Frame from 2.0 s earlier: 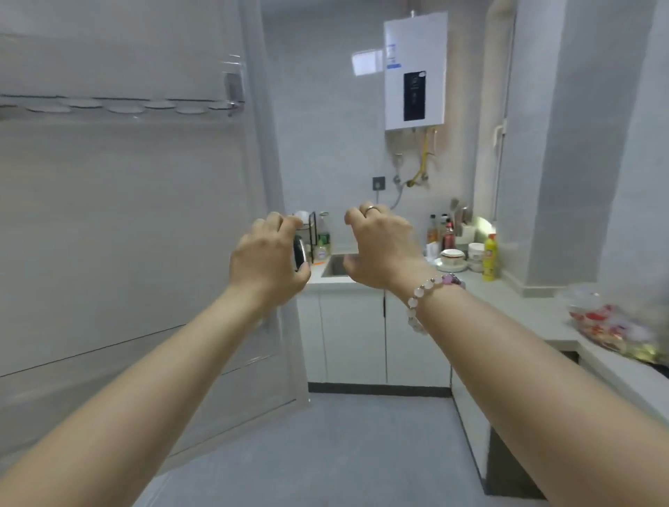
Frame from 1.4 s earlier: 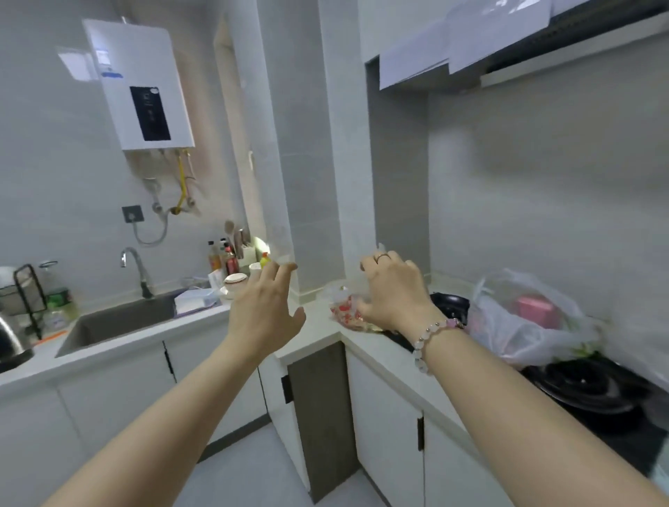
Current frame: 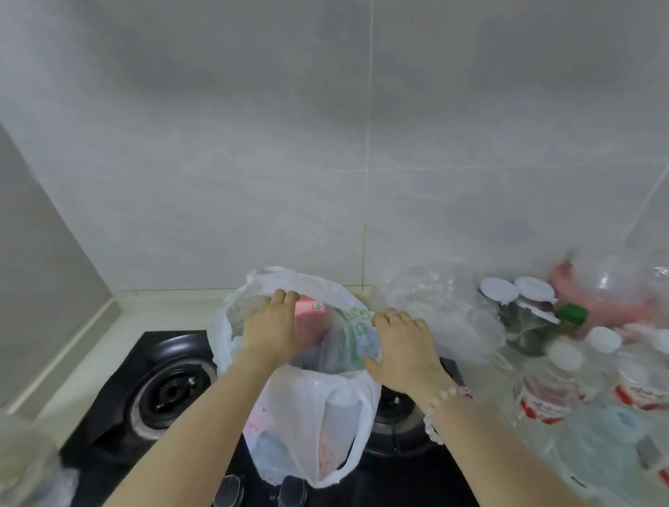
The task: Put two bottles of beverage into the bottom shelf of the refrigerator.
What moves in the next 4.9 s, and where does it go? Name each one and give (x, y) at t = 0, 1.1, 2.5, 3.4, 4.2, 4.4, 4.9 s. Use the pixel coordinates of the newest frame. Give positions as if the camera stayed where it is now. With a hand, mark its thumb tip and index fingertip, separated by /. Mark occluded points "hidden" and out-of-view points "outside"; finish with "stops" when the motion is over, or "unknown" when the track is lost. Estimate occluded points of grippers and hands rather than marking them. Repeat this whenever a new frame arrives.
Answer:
orange soda bottle with black cap: hidden (259, 370) (324, 304) (335, 326) (333, 339) (332, 339) (327, 347)
red watermelon drink bottle: hidden hidden hidden hidden (258, 373) (262, 367) (267, 359)
white plastic shopping bag: (305, 387) (298, 369) (295, 380) stops
left hand: (303, 322)/(297, 293) (285, 385)/(256, 333) (275, 354)/(255, 344) (280, 366)/(239, 344) (284, 373)/(248, 354) (286, 373)/(252, 352) (288, 360)/(249, 341)
right hand: (359, 345)/(369, 316) (265, 388)/(269, 377) (302, 310)/(323, 272) (310, 338)/(327, 286) (302, 354)/(321, 295) (304, 352)/(323, 292) (297, 360)/(315, 297)

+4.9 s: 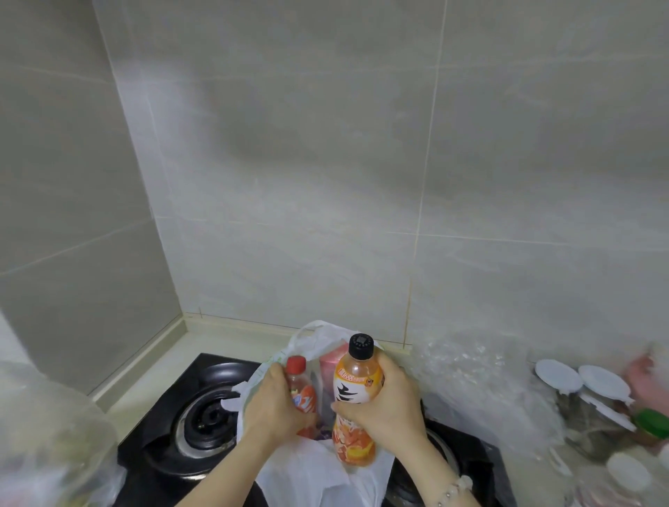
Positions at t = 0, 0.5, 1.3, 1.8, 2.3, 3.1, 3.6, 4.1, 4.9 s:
orange soda bottle with black cap: (358, 401) (363, 384) (192, 363) hidden hidden hidden hidden hidden hidden
red watermelon drink bottle: (301, 401) (304, 353) (56, 411) hidden hidden hidden hidden hidden hidden
left hand: (319, 407)/(288, 381) (331, 348)/(291, 319) (100, 375)/(14, 346) unknown
right hand: (328, 409)/(352, 350) (334, 387)/(355, 339) (145, 362)/(179, 288) unknown

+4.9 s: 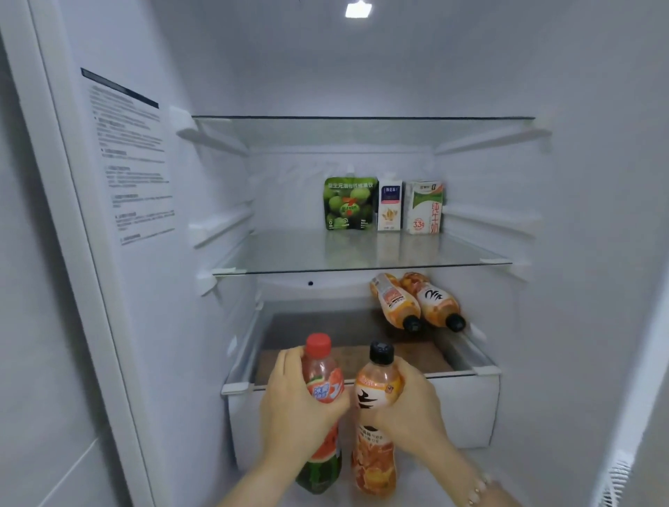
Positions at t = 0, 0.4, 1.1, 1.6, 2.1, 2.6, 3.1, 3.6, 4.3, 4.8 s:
orange soda bottle with black cap: (376, 420) (366, 420) (370, 423) (367, 428) (408, 403) (411, 305) (401, 320) (389, 328) (378, 304) (373, 293)
red watermelon drink bottle: (320, 415) (315, 421) (316, 430) (313, 431) (335, 409) stops
left hand: (351, 392)/(319, 353) (348, 407)/(310, 368) (345, 415)/(299, 375) (343, 421)/(287, 368) (407, 345)/(395, 309) (449, 281)/(443, 256) (436, 340)/(429, 295) (405, 371)/(410, 333) (385, 338)/(382, 311) (378, 334)/(376, 306)
right hand: (352, 407)/(370, 368) (343, 410)/(366, 370) (340, 421)/(377, 359) (336, 444)/(365, 405) (367, 436)/(392, 401) (366, 341)/(385, 295) (362, 336)/(369, 307) (368, 341)/(374, 310) (394, 350)/(384, 301) (386, 334)/(380, 295)

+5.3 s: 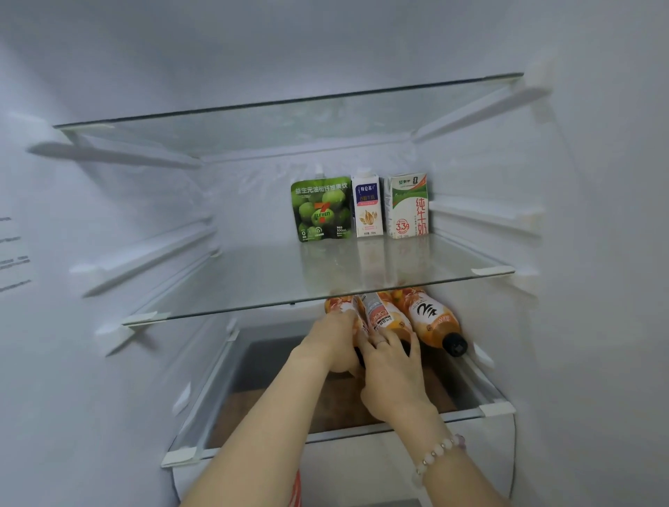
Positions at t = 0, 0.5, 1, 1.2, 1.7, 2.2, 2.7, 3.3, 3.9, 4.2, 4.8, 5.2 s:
red watermelon drink bottle: (295, 491) (295, 491) (260, 504) outside (194, 473) (274, 394) (290, 381) (304, 343) (304, 331) stops
left hand: (359, 369)/(358, 327) (305, 402)/(293, 349) (283, 453)/(269, 433) (288, 490)/(273, 465) (229, 448)/(234, 353) (277, 395)/(270, 361) (304, 399)/(285, 376) (316, 377)/(306, 354) (331, 366)/(313, 332) (330, 370)/(302, 333) (318, 395)/(301, 342) (336, 462)/(325, 390)
right hand: (365, 366)/(359, 315) (362, 362)/(358, 312) outside/(254, 450) outside/(244, 480) outside/(183, 389) (261, 418)/(253, 351) (276, 404)/(270, 350) (313, 364)/(289, 316) (319, 347)/(296, 311) (317, 347)/(298, 310) (353, 364)/(335, 333) (433, 419)/(407, 361)

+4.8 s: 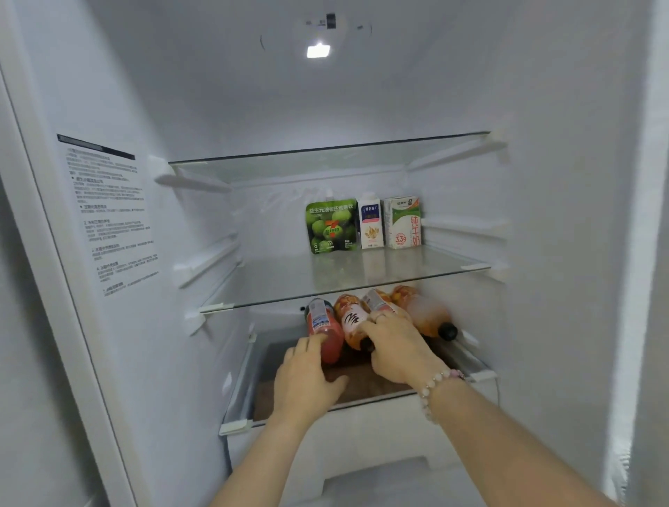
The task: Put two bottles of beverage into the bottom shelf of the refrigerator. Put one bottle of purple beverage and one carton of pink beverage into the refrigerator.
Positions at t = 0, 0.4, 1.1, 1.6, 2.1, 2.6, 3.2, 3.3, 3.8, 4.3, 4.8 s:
left hand: (345, 370)/(328, 330) (369, 413)/(357, 359) outside unknown
right hand: (371, 345)/(355, 323) (442, 367)/(420, 330) outside unknown

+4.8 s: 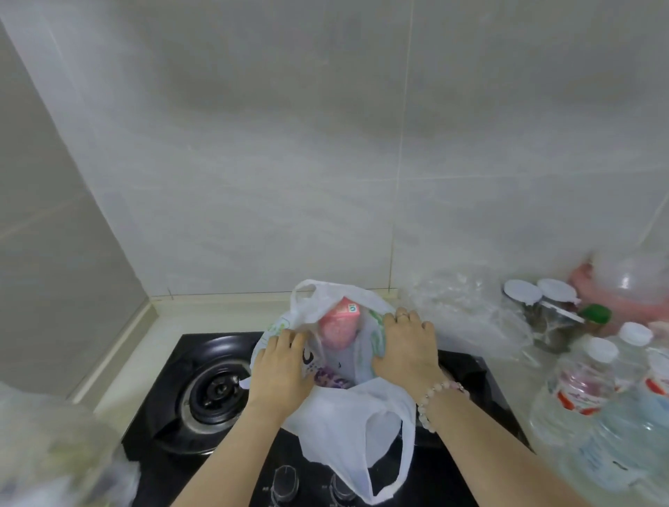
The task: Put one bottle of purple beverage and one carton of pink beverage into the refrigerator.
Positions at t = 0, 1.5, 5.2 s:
purple soda bottle with black cap: (321, 371) (306, 359) hidden
white plastic shopping bag: (340, 389) (349, 365) (327, 332)
left hand: (311, 370)/(306, 339) (299, 373)/(285, 346) unknown
right hand: (375, 346)/(384, 317) (303, 383)/(313, 345) unknown

